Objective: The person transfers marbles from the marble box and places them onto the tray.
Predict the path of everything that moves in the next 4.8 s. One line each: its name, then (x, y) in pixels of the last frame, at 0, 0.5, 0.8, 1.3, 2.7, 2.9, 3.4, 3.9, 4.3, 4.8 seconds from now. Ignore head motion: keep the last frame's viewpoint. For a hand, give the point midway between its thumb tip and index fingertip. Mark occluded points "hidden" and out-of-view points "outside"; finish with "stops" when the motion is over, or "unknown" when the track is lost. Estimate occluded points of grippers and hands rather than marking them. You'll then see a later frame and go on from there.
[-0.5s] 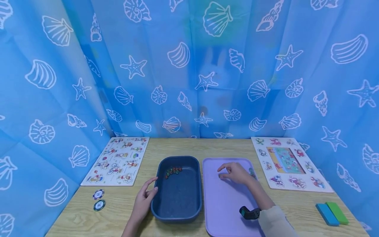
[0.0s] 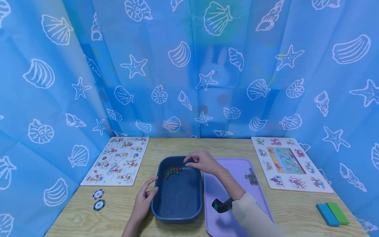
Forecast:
green glass marble: hidden hidden (164, 173) (166, 172) (230, 176) stops
right hand: (189, 162) (172, 168) (171, 171) (173, 170) (220, 169) (206, 164) (178, 165) (180, 169) (181, 171) (184, 164)

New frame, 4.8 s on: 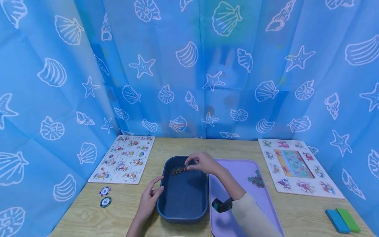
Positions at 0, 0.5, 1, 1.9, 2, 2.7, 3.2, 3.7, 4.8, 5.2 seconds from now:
green glass marble: (186, 167) (224, 170) (235, 175) (235, 175) (235, 175) (235, 175) hidden hidden hidden hidden
green glass marble: hidden hidden hidden hidden hidden (175, 174) (176, 172) (208, 164) (231, 172) (240, 175)
right hand: (190, 165) (224, 169) (226, 170) (180, 163) (178, 165) (178, 172) (180, 169) (210, 164) (208, 165) (182, 166)

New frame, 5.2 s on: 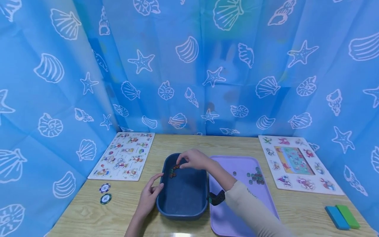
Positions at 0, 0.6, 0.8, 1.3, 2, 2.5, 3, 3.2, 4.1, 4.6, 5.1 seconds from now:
dark red glass marble: hidden (172, 174) (172, 174) (184, 165) (234, 176) (248, 175) (248, 175) (248, 175) (248, 175) (248, 175) hidden
green glass marble: hidden hidden hidden hidden hidden hidden hidden hidden (177, 171) (191, 166) (224, 172)
right hand: (182, 163) (177, 172) (178, 173) (187, 164) (231, 173) (230, 171) (190, 162) (183, 163) (179, 169) (192, 163) (224, 168)

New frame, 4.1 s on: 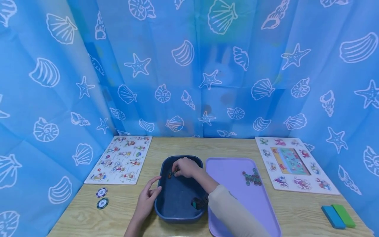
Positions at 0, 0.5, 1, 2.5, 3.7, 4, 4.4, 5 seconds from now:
green glass marble: (174, 173) (187, 168) (220, 173) (237, 178) stops
right hand: (177, 171) (189, 165) (221, 170) (175, 164) (180, 168) (181, 167) (179, 166) (177, 169)

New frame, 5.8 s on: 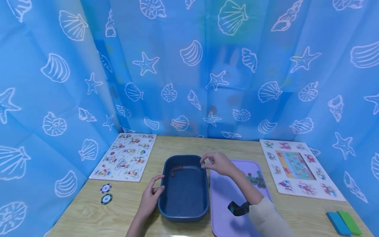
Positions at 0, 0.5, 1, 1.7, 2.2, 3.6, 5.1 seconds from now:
green glass marble: (201, 164) (230, 177) (234, 177) (241, 177) (241, 177) hidden hidden
red glass marble: hidden hidden hidden (172, 171) (175, 172) (234, 181) (247, 183)
right hand: (203, 163) (230, 176) (192, 162) (176, 169) (177, 169) (231, 173) (178, 170)

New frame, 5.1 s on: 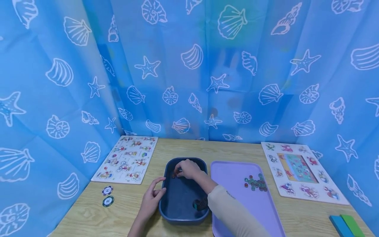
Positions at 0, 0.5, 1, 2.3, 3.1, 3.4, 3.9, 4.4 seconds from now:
red glass marble: (176, 174) (188, 166) (229, 180) (243, 180) (243, 180) (243, 180) hidden hidden
red glass marble: hidden hidden (178, 171) (178, 171) (175, 174) (178, 171) (215, 168) (234, 181)
right hand: (179, 172) (192, 164) (230, 178) (181, 165) (178, 172) (181, 168) (216, 167) (234, 178)

